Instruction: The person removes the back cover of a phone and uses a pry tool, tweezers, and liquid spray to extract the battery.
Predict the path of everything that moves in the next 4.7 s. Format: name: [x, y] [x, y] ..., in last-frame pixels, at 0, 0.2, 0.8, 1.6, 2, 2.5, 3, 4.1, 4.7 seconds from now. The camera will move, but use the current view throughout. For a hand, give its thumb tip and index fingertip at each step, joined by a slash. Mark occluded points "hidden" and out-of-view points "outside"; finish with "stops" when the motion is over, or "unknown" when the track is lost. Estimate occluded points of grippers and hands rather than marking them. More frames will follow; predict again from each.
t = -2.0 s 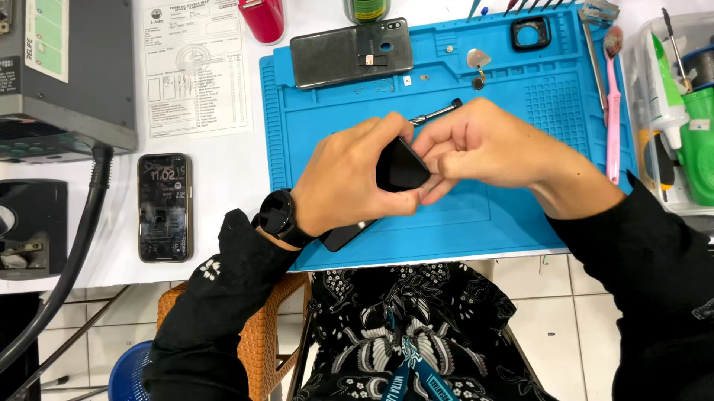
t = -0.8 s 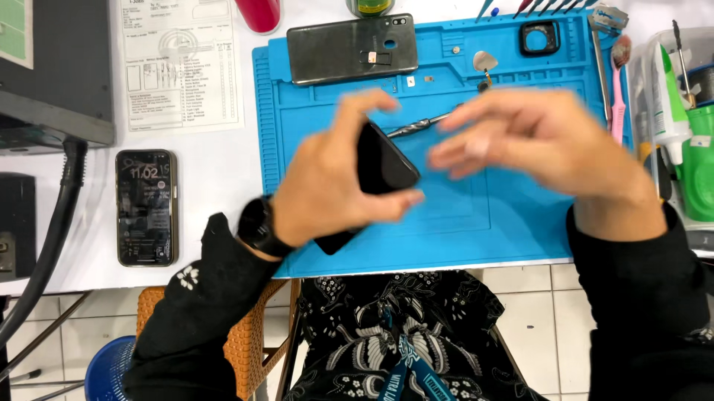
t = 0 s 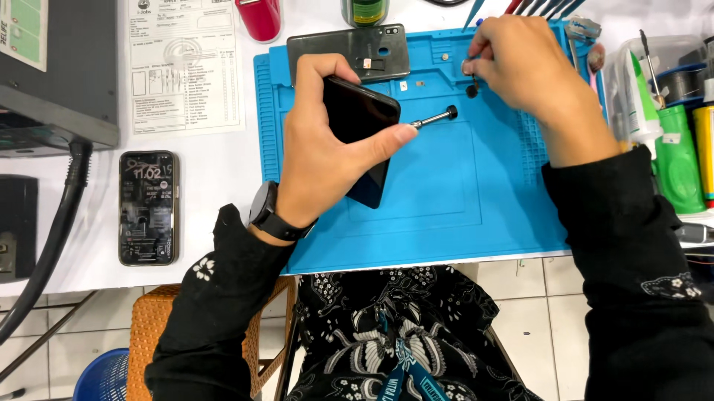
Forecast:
black smartphone: [361, 131] [378, 138] [365, 135] [365, 136] [361, 137] [369, 147] [291, 163] [367, 138] [376, 140]
metal pry pick: [455, 82] [449, 88] [431, 108] [417, 123] [429, 103] [413, 103] [422, 94] [403, 103] [403, 101]
left hand: [410, 132]/[353, 85] [427, 148]/[369, 102] [413, 143]/[356, 101] [413, 144]/[355, 104] [408, 145]/[360, 102] [353, 97]/[353, 96] [277, 57]/[315, 94] [308, 96]/[325, 103] [321, 103]/[331, 100]
right hand: [467, 64]/[476, 58] [466, 65]/[478, 60] [431, 116]/[431, 85] [428, 114]/[434, 113] [434, 103]/[445, 92] [419, 105]/[424, 92] [426, 95]/[430, 90] [406, 106]/[411, 100] [405, 104]/[418, 104]

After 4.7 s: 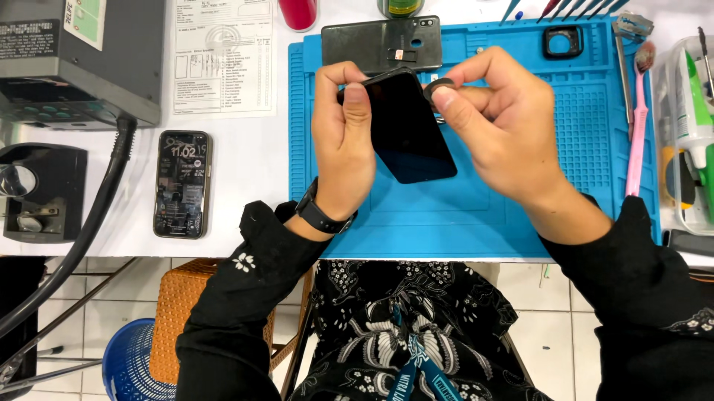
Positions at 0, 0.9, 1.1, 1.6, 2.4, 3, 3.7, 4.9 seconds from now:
black smartphone: [407, 126] [415, 125] [412, 129] [408, 135] [391, 114] [394, 121] [424, 130] [420, 120]
metal pry pick: [437, 89] [445, 77] [449, 72] [452, 72] [434, 100] [441, 102] [455, 101] [441, 100]
left hand: [356, 85]/[366, 84] [409, 110]/[384, 95] [407, 104]/[384, 91] [410, 104]/[385, 91] [414, 112]/[388, 85] [415, 125]/[392, 93] [433, 134]/[423, 94] [427, 121]/[416, 88]
right hand: [439, 92]/[452, 93] [446, 82]/[452, 82] [447, 77]/[462, 82] [450, 77]/[462, 79] [433, 107]/[444, 109] [438, 108]/[451, 109] [460, 103]/[470, 105] [455, 103]/[459, 105]

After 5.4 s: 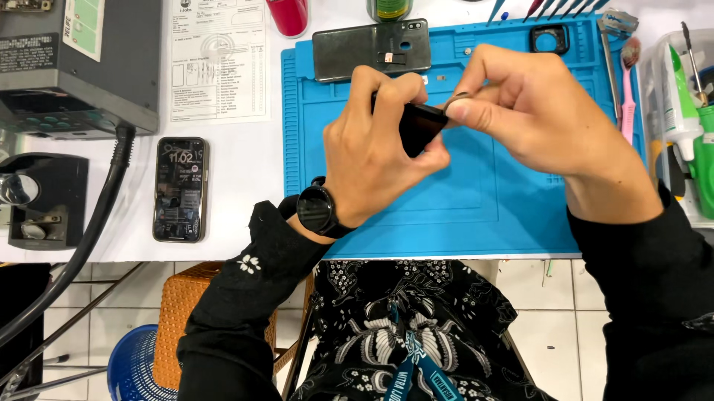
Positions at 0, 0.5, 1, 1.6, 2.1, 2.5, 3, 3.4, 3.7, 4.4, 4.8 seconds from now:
black smartphone: [417, 127] [427, 120] [431, 124] [422, 127] [417, 127] [426, 123] [425, 124] [410, 111] [413, 115] [449, 151] [453, 165]
metal pry pick: [456, 99] [439, 109] [440, 101] [442, 92] hidden hidden hidden hidden [507, 120] hidden hidden
left hand: [427, 130]/[416, 94] [426, 123]/[430, 86] [428, 123]/[430, 91] [430, 124]/[424, 87] [423, 113]/[420, 74] [426, 121]/[427, 69] [427, 123]/[428, 58] [439, 131]/[401, 40] [440, 137]/[403, 36] [464, 166]/[448, 70] [469, 178]/[469, 91]
right hand: [451, 107]/[466, 113] [459, 104]/[443, 85] [449, 104]/[468, 107] [436, 100]/[461, 107] [429, 103]/[431, 93] [424, 90]/[458, 99] [418, 88]/[441, 96] [510, 69]/[501, 73] [508, 120]/[527, 112] [480, 131]/[448, 97] [484, 159]/[456, 117]

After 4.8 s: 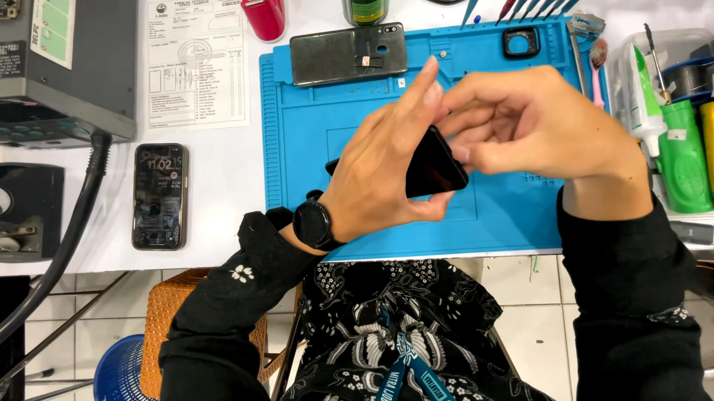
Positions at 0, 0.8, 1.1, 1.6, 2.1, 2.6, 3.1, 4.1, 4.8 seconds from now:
black smartphone: [426, 167] [431, 178] [428, 185] [416, 57] [335, 93] [333, 93] [342, 98] [356, 108] [358, 108]
left hand: [445, 179]/[435, 95] [449, 186]/[445, 125] [454, 189]/[465, 138] [398, 105]/[276, 32] [340, 76]/[333, 67] [345, 81]/[325, 63] [376, 101]/[320, 45] [390, 111]/[339, 53] [393, 112]/[339, 50]
right hand: [455, 160]/[427, 120] [477, 166]/[435, 143] [482, 158]/[488, 170] [504, 56]/[489, 37] [394, 157]/[381, 125] [399, 157]/[380, 131] [391, 171]/[372, 134] [402, 171]/[395, 162] [395, 161]/[390, 165]

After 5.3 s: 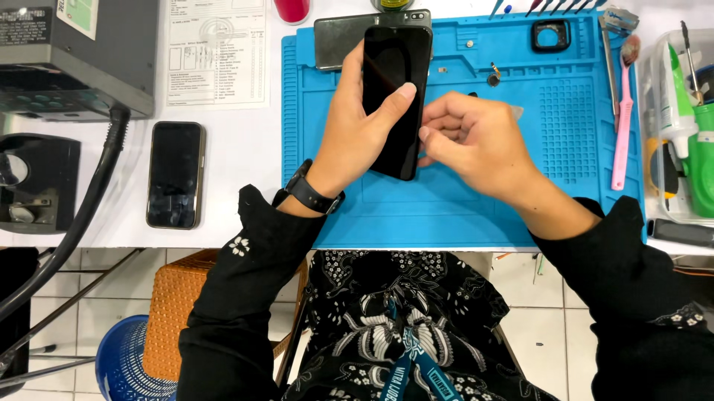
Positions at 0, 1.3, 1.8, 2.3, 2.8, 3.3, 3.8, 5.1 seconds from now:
black smartphone: [394, 100] [399, 103] [405, 110] [408, 111] [418, 112] [422, 115] [426, 118] [323, 82]
left hand: [407, 89]/[380, 35] [411, 95]/[387, 41] [416, 102]/[395, 50] [425, 118]/[392, 36] [440, 145]/[393, 32] [437, 152]/[402, 36] [441, 151]/[404, 37] [292, 47]/[359, 17]
right hand: [421, 134]/[415, 127] [424, 144]/[421, 137] [432, 140]/[431, 143] [435, 124]/[432, 131] [451, 111]/[445, 44] [461, 102]/[450, 59] [472, 77]/[458, 51] [566, 12]/[556, 11]

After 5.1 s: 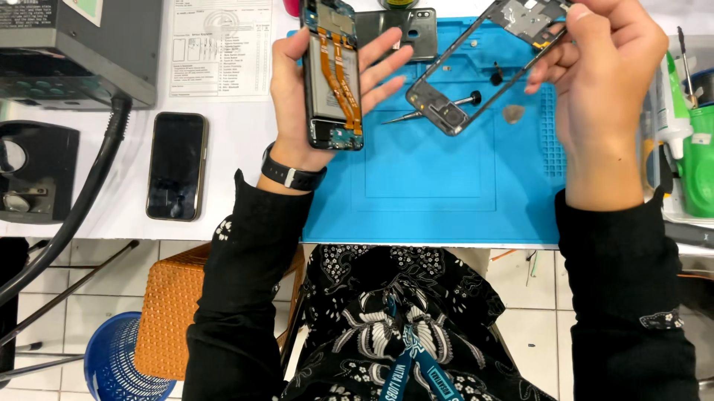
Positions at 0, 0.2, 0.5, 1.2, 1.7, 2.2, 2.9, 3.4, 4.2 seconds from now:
black smartphone: [332, 74] [314, 63] [314, 62] [353, 82] [366, 88] [370, 91] [380, 105] stops
black phone midframe: [491, 58] [476, 41] [428, 43] [382, 23] [390, 29] [370, 34] stops
left hand: [305, 36]/[370, 11] [275, 30]/[342, 2] [273, 30]/outside [324, 39]/[403, 36] [345, 44]/[421, 59] [353, 48]/[421, 56] [375, 66]/[432, 79] [376, 67]/[434, 90] [374, 66]/[434, 82]
right hand: [573, 12]/[562, 11] [554, 18]/[564, 3] [497, 42]/[508, 16] [449, 36]/[449, 25] [447, 44]/[446, 24] [465, 24]/[455, 22] [417, 86]/[415, 69] [414, 91]/[413, 75] [407, 100]/[403, 74]

